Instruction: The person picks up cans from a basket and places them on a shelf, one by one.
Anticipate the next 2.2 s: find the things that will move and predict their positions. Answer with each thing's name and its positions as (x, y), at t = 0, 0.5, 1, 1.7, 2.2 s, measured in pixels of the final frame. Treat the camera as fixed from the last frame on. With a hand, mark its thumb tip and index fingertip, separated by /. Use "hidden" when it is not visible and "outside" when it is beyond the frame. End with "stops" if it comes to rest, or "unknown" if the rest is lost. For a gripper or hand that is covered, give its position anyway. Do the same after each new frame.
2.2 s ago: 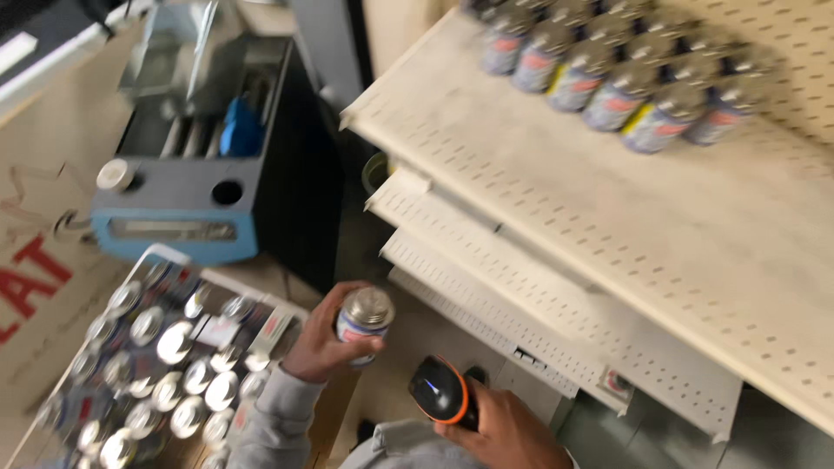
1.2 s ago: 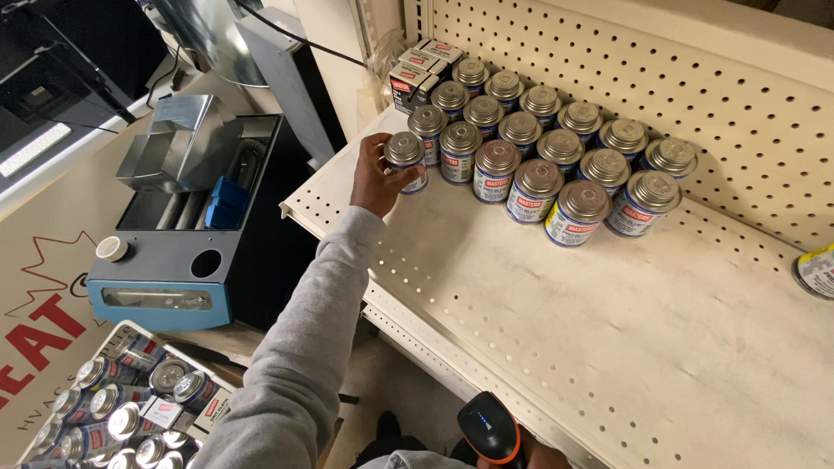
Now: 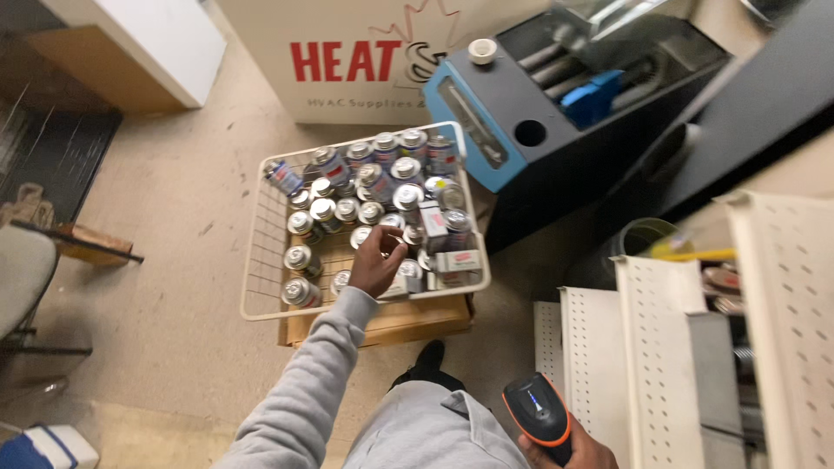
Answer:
black and orange barcode scanner: (538, 412) (487, 385) (443, 338) (383, 293) (382, 296)
blue-labelled metal can: (375, 182) (370, 190) (344, 184) (369, 233) (374, 237)
left hand: (406, 243)/(403, 233) (385, 192)/(362, 180) (333, 176)/(348, 178) (379, 223)/(388, 233) (383, 228)/(392, 234)
right hand: (522, 438)/(551, 385) (467, 408)/(503, 368) (421, 364)/(452, 336) (369, 325)/(397, 301) (367, 327)/(393, 303)

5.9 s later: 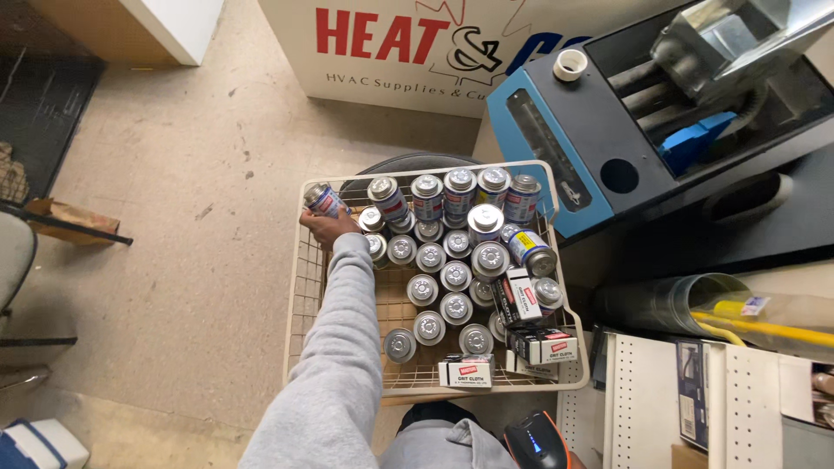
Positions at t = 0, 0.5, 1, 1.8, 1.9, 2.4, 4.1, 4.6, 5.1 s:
blue-labelled metal can: (326, 203) (324, 199) (340, 216) (517, 356) (526, 363) (598, 387) outside stops
blue-labelled metal can: (388, 199) (388, 199) (388, 199) (388, 199) (388, 199) (388, 199) (388, 199) (388, 199) (376, 186)
left hand: (341, 207)/(307, 210) (349, 200)/(310, 212) (348, 216)/(342, 210) (505, 320)/(512, 339) (515, 329)/(516, 350) (584, 385)/(585, 365) outside (551, 300)/(548, 275) (392, 180)/(357, 175)

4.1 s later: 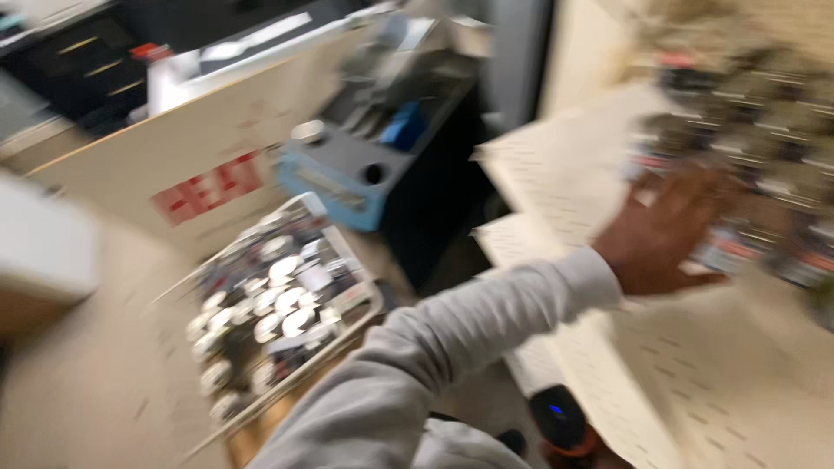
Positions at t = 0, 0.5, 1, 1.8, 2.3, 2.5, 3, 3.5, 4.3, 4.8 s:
black and orange barcode scanner: hidden hidden hidden (311, 394) (323, 396) (340, 399) (375, 401) (410, 404) (519, 428) (550, 439)
blue-labelled metal can: (210, 284) (210, 284) (204, 284) (259, 331) (322, 334) (344, 335) (386, 337) (413, 338) (747, 340) (790, 289)
left hand: (713, 273)/(707, 188) (339, 278)/(326, 264) (218, 273)/(195, 287) (246, 321)/(272, 316) (315, 319)/(343, 318) (340, 319)/(363, 321) (383, 310)/(404, 332) (406, 309)/(433, 331) (721, 378)/(759, 299) (781, 328)/(792, 245)

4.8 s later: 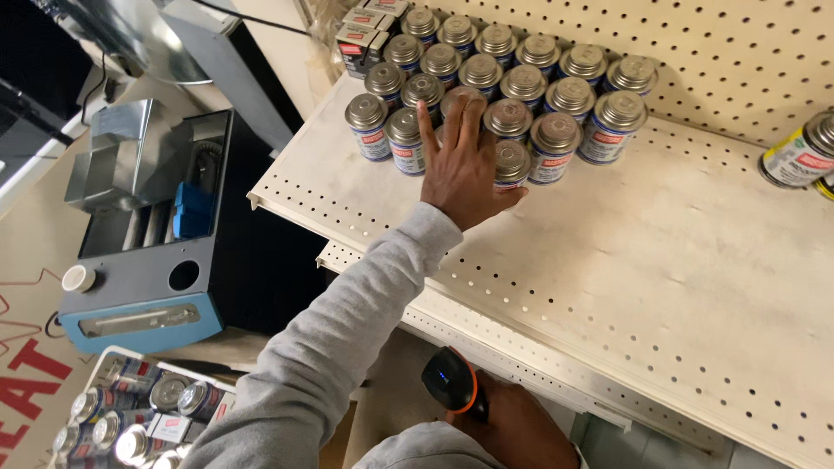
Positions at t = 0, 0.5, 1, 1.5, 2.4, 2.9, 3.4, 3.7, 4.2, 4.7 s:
black and orange barcode scanner: (453, 382) (454, 378) (366, 413) (329, 467) outside outside outside outside (488, 453) (539, 446)
blue-labelled metal can: (508, 167) hidden hidden hidden hidden hidden (490, 172) stops
blue-labelled metal can: (138, 444) (138, 444) (138, 444) (155, 428) outside (237, 432) (288, 398) (326, 375) (528, 258) (584, 159)
left hand: (524, 193)/(492, 138) (468, 230)/(427, 184) (175, 452)/(154, 454) (155, 442)/(146, 403) outside/(161, 449) (230, 419)/(234, 418) (282, 389)/(287, 382) (341, 390)/(331, 344) (541, 287)/(510, 225) (598, 179)/(566, 123)
right hand: (446, 415)/(446, 383) (452, 414)/(454, 388) (366, 446)/(364, 386) outside/(337, 439) outside outside outside outside outside/(485, 461) outside

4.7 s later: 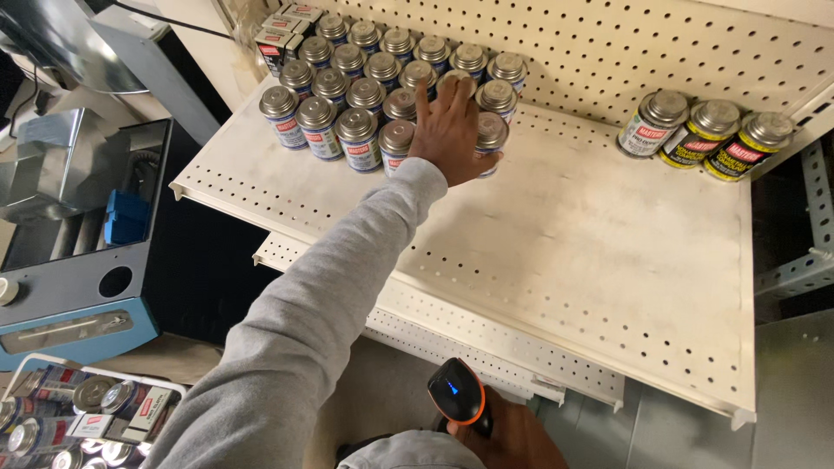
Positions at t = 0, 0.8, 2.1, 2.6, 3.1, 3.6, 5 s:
black and orange barcode scanner: (460, 395) (442, 385) (268, 453) (231, 454) (261, 443) (304, 431) (426, 383)
blue-labelled metal can: hidden hidden (34, 438) (73, 439) (225, 392) (276, 378) (435, 161)
left hand: (501, 158)/(470, 110) (428, 226)/(405, 184) (49, 419)/(33, 438) (29, 446)/(78, 411) (233, 368)/(250, 373) (288, 354)/(296, 372) (462, 176)/(423, 131)
right hand: (445, 424)/(456, 420) (445, 427)/(436, 395) outside/(282, 436) outside/(244, 448) outside/(276, 459) outside/(319, 452) (419, 416)/(426, 413)

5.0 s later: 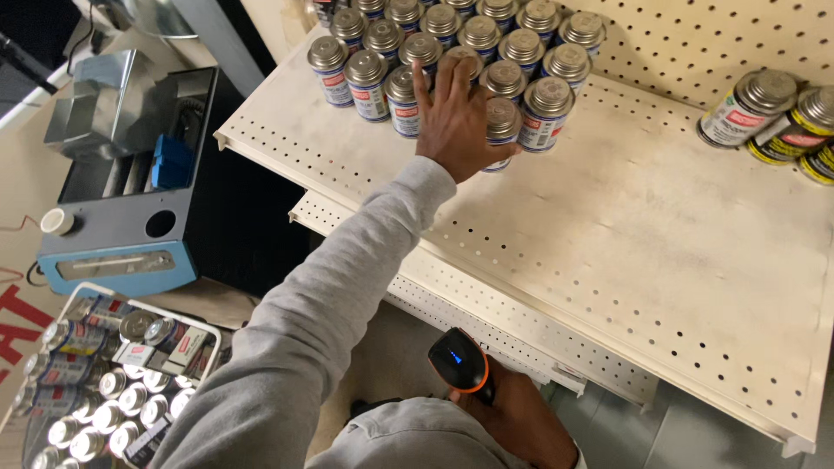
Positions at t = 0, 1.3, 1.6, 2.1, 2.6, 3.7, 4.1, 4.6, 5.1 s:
black and orange barcode scanner: (461, 362) (322, 404) (318, 403) (272, 420) (224, 439) (312, 405) (366, 397) (430, 389) (457, 382)
blue-labelled metal can: (46, 401) (46, 401) (47, 401) (48, 409) (138, 393) (309, 337) (341, 304) (552, 165) (543, 147)
left hand: (522, 151)/(487, 97) (67, 418)/(61, 421) (44, 396)/(31, 415) (44, 394)/(36, 418) (97, 395)/(131, 376) (289, 308)/(315, 316) (356, 333)/(348, 273) (568, 199)/(547, 121) (559, 172)/(531, 107)
right hand: (452, 394)/(459, 391) (315, 436)/(332, 386) (306, 437)/(329, 384) (254, 456)/(280, 394) outside/(245, 449) (294, 446)/(329, 423) (347, 435)/(375, 414) (419, 425)/(435, 406) (447, 417)/(467, 407)

